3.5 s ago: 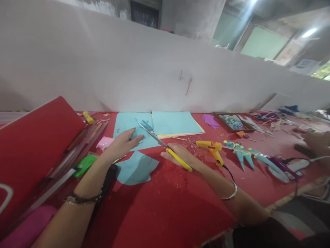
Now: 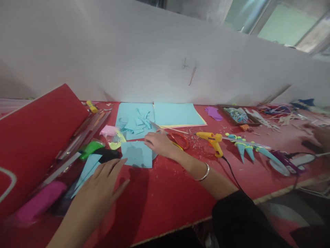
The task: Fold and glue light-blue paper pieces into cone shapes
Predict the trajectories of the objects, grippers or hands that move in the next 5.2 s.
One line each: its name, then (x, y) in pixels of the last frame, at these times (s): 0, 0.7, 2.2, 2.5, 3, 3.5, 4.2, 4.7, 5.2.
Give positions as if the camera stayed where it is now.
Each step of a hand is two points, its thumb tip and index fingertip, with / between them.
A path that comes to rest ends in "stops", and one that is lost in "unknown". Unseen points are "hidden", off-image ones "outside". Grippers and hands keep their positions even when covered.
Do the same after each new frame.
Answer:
fan-shaped light-blue paper piece: (137, 154) (149, 164) (151, 184) (152, 177) (152, 176) (151, 176) stops
left hand: (125, 178)/(128, 163) (143, 180)/(156, 164) (151, 204)/(149, 181) (149, 200)/(155, 190) (149, 188)/(150, 189) (149, 185)/(145, 192) (148, 185)/(145, 192) (151, 186)/(147, 189) (145, 184)/(141, 192)
right hand: (145, 141)/(147, 146) (163, 158)/(161, 155) (163, 182)/(161, 182) (164, 184)/(161, 183) (167, 174)/(167, 176) (167, 173)/(168, 175) (171, 167)/(168, 171) (161, 175)/(164, 177) (162, 175)/(165, 176)

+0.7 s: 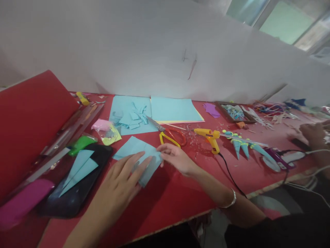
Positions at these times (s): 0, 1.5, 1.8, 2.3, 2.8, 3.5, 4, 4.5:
fan-shaped light-blue paper piece: (144, 161) (146, 182) (147, 174) stops
left hand: (137, 177)/(151, 161) (146, 201)/(145, 178) (144, 197)/(150, 186) (144, 185)/(145, 186) (144, 182)/(140, 188) (144, 182)/(140, 189) (147, 183)/(142, 186) (140, 181)/(136, 189)
right hand: (160, 155)/(157, 151) (159, 179)/(156, 178) (160, 180)/(157, 180) (163, 171)/(163, 173) (164, 169)/(164, 171) (167, 164)/(164, 167) (157, 172)/(160, 173) (158, 171)/(161, 172)

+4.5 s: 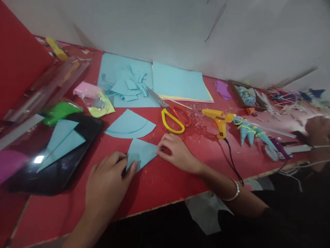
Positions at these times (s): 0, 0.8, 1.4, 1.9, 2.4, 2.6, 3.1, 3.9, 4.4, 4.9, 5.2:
fan-shaped light-blue paper piece: (141, 153) (142, 152) (141, 153) (141, 153) (141, 153) (141, 153) (142, 153) (140, 153) (139, 154) (142, 162) (140, 153)
left hand: (134, 161)/(130, 167) (131, 160)/(125, 167) (130, 161)/(125, 168) (136, 162)/(130, 166) (138, 163)/(133, 167) (137, 163)/(131, 167) (137, 163)/(130, 168) (135, 165)/(130, 168) (130, 169)/(124, 169) (125, 176)/(136, 170) (133, 170)/(129, 173)
right hand: (155, 152)/(159, 153) (157, 150)/(161, 152) (161, 150)/(163, 151) (161, 152)/(160, 151) (158, 150)/(161, 152) (158, 149)/(161, 151) (168, 143)/(164, 145) (151, 155)/(155, 153) (151, 156)/(155, 153) (157, 159)/(155, 160) (158, 155)/(158, 157)

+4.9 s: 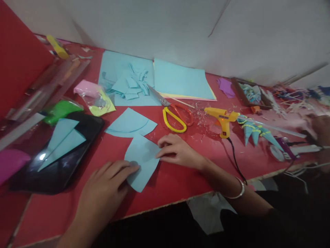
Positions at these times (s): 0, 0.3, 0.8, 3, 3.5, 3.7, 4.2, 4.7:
fan-shaped light-blue paper piece: (142, 161) (140, 153) (141, 151) (140, 152) (143, 148) (147, 151) (160, 159) (157, 159)
left hand: (126, 175)/(136, 169) (133, 169)/(129, 172) (131, 163)/(123, 175) (95, 199)/(124, 179) (137, 168)/(138, 155) (138, 159)/(138, 155) (143, 160)/(148, 161) (136, 166)/(142, 168)
right hand: (158, 158)/(156, 160) (159, 155)/(159, 156) (157, 151)/(161, 153) (160, 149)/(159, 145) (155, 155)/(152, 152) (156, 158)/(150, 148) (168, 160)/(163, 155) (163, 164)/(157, 163)

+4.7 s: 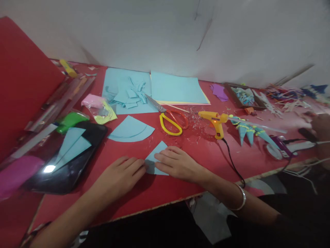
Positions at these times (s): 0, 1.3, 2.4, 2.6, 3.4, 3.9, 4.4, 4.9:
fan-shaped light-blue paper piece: (156, 161) (152, 156) (153, 155) (154, 154) (154, 154) (151, 156) stops
left hand: (137, 168)/(142, 171) (134, 165)/(127, 175) (136, 168)/(147, 157) (135, 168)/(147, 157) (119, 173)/(142, 160) (107, 189)/(138, 171) (101, 200)/(132, 177) (118, 183)/(131, 173)
right hand: (161, 165)/(156, 165) (150, 159)/(158, 159) (157, 174)/(146, 166) (165, 173)/(156, 162) (166, 165)/(162, 158) (152, 173)/(147, 153) (156, 164)/(153, 146) (158, 159)/(148, 159)

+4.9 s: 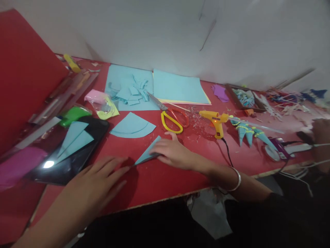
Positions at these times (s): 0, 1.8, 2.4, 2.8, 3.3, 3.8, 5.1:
fan-shaped light-blue paper piece: (150, 152) (159, 151) stops
yellow hot glue gun: (217, 118) hidden (179, 147) (176, 150) stops
left hand: (118, 177)/(131, 168) (152, 160)/(160, 149) stops

